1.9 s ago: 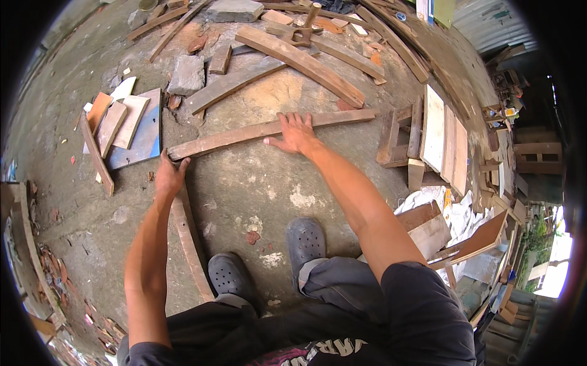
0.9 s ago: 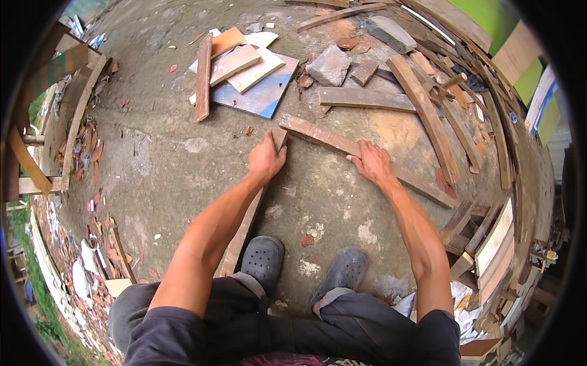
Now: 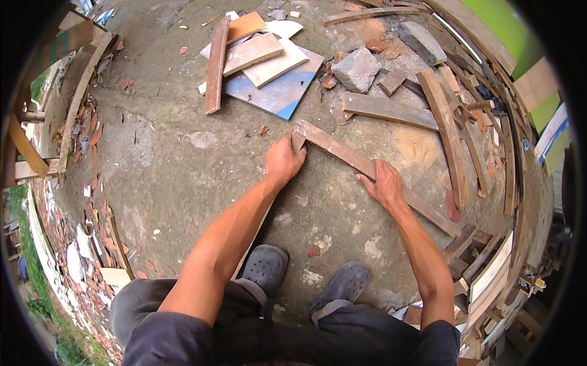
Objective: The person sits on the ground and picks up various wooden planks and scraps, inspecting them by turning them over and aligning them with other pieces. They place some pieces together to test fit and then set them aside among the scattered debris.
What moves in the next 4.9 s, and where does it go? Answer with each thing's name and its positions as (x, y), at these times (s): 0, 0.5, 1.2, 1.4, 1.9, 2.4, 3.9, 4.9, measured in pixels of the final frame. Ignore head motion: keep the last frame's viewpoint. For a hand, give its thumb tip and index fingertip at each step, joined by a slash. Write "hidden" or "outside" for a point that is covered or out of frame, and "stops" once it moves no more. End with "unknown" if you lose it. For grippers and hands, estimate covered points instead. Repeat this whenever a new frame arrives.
long brown wooden plank with nail holes: (263, 212) (295, 152) (297, 154) (297, 155) (294, 152) (266, 210) (295, 141) (262, 208)
left hand: (304, 150)/(291, 130) (302, 155)/(288, 136) (301, 159)/(290, 140) (301, 159)/(290, 141) (300, 157)/(286, 140) (301, 151)/(285, 141) (302, 139)/(292, 120) (296, 132)/(291, 128)
right hand: (360, 176)/(375, 163) (342, 176)/(357, 159) (346, 178)/(354, 162) (346, 180)/(354, 163) (342, 175)/(353, 159) (364, 147)/(367, 141) (390, 140)/(392, 135) (334, 141)/(334, 129)

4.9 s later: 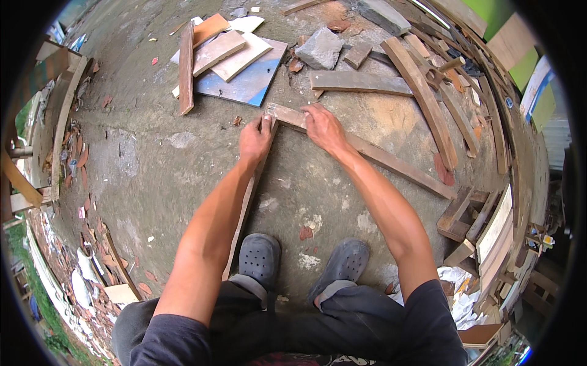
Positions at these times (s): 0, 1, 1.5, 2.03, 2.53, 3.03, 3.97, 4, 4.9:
thin metal nail: hidden hidden (314, 108) (281, 139) hidden hidden hidden hidden hidden
left hand: (270, 117)/(265, 115) (275, 108)/(275, 104) stops
right hand: (309, 120)/(306, 109) (292, 129)/(296, 112) (310, 113)/(310, 106) (280, 139)/(277, 141) (278, 134)/(274, 134) (275, 133)/(271, 133) stops

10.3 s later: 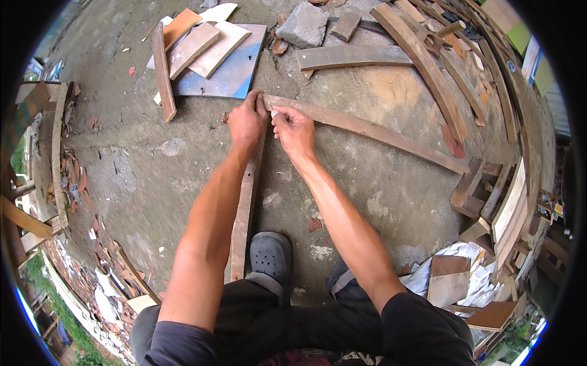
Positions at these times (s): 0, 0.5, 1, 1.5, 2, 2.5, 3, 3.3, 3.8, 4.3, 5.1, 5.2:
long wooden plank with pale-stained end: (367, 129) (368, 131) (370, 130) (371, 133) (372, 133) (368, 127) (364, 126) (363, 126) (367, 125) (368, 127) (408, 154) (408, 154)
small pale wood block: (158, 98) (158, 98) (158, 98) (158, 98) (158, 98) (158, 98) (161, 97) (163, 98) (166, 96) (147, 98) (485, 127) (486, 151)
left hand: (260, 97)/(259, 94) (260, 98)/(260, 95) (261, 96)/(259, 92) (253, 94)/(252, 89) (255, 97)/(248, 96) (253, 83)/(245, 72) (164, 114)/(157, 97) (163, 110)/(161, 96) (169, 102)/(161, 91) (154, 97)/(148, 97) (466, 90)/(467, 100) (480, 119)/(480, 128)
right hand: (274, 114)/(271, 113) (272, 124)/(268, 125) (270, 118)/(265, 119) (310, 98)/(301, 95) (352, 168)/(348, 161) (432, 149)/(427, 138) (361, 155)/(362, 117) (360, 156)/(362, 119) (358, 155)/(363, 117) (357, 151)/(360, 116) (483, 129)/(491, 101) (487, 147)/(495, 127)

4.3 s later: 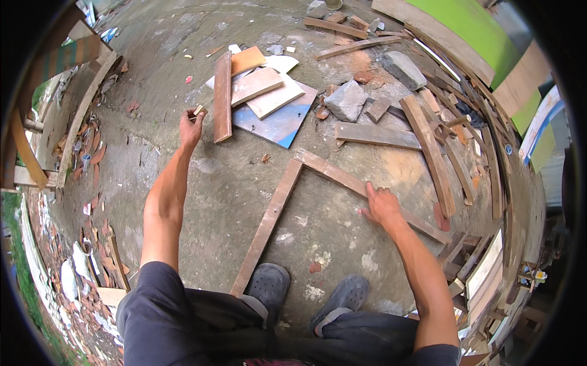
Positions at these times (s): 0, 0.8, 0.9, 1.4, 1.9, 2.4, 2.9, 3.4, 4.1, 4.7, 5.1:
long wooden plank with pale-stained end: (375, 194) (405, 216) (405, 216) (393, 208) (382, 203) stops
small pale wood block: (198, 111) (465, 201) (465, 218) (443, 251) (436, 246) (432, 243) stops
left hand: (203, 112)/(198, 110) (456, 173)/(455, 180) (463, 195)/(463, 202) (415, 224)/(421, 204) (383, 217)/(397, 204) stops
right hand: (362, 212)/(371, 184) (463, 201)/(473, 181) (465, 215)/(475, 201) (441, 249)/(447, 252) (431, 242)/(436, 243) (434, 243)/(432, 242) (435, 242)/(432, 241) (436, 245)/(431, 241) (437, 242)/(430, 239) stops

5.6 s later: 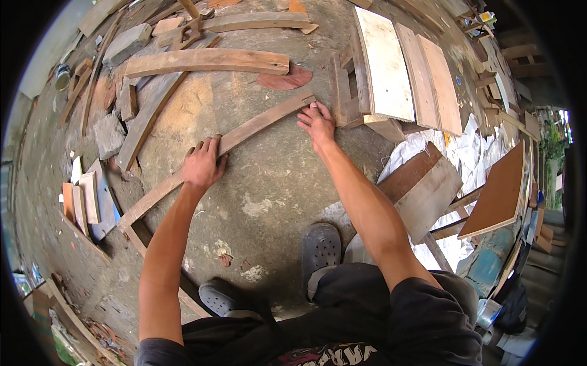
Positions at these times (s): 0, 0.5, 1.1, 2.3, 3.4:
long wooden plank with pale-stained end: (214, 149) (214, 150) (214, 150) (202, 160) (180, 174)
left hand: (224, 156)/(217, 136) (224, 156)/(217, 136) (225, 156)/(218, 137) (231, 154)/(223, 133) (136, 226)/(120, 211)
right hand: (312, 103)/(312, 103) (308, 107)/(315, 104) (310, 108)/(317, 106) (309, 95)/(322, 93) (134, 211)/(135, 205)

